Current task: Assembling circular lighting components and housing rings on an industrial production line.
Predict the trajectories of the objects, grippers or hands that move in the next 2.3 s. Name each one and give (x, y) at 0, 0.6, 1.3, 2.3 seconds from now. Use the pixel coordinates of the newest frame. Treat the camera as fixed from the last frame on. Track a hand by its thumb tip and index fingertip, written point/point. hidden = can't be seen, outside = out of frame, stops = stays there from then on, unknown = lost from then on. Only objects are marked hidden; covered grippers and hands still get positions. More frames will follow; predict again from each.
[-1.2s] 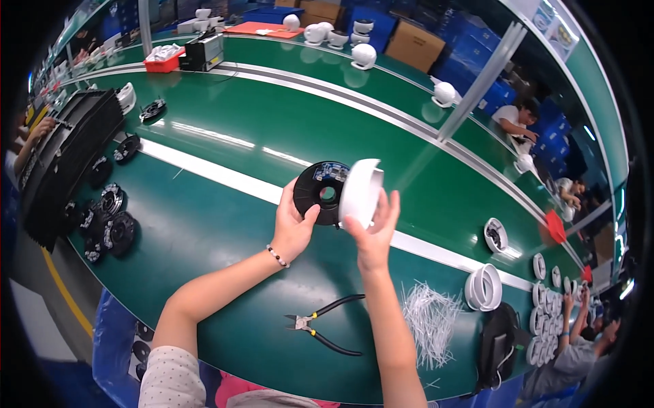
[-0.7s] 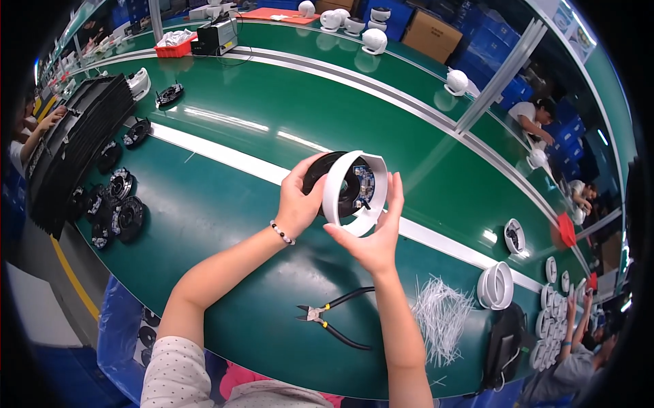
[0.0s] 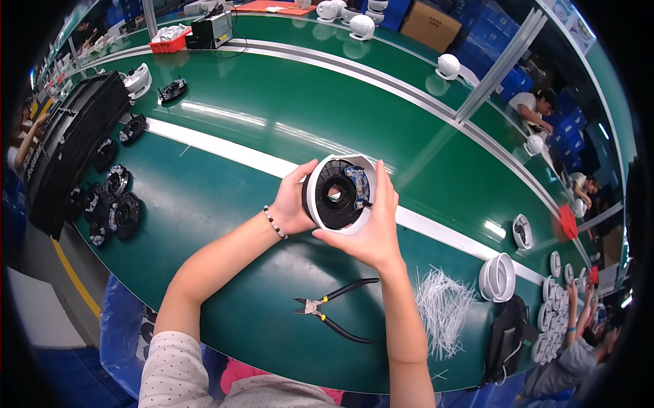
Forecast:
black round base with circuit board: (336, 194) (331, 204) (361, 213) (381, 154)
white plastic housing ring: (342, 194) (332, 203) (362, 212) (384, 153)
left hand: (317, 160)/(350, 165) (304, 153)/(351, 175) (358, 189)/(377, 194) (368, 135)/(357, 129)
right hand: (319, 233)/(383, 162) (319, 241)/(367, 162) (340, 245)/(401, 180) unknown

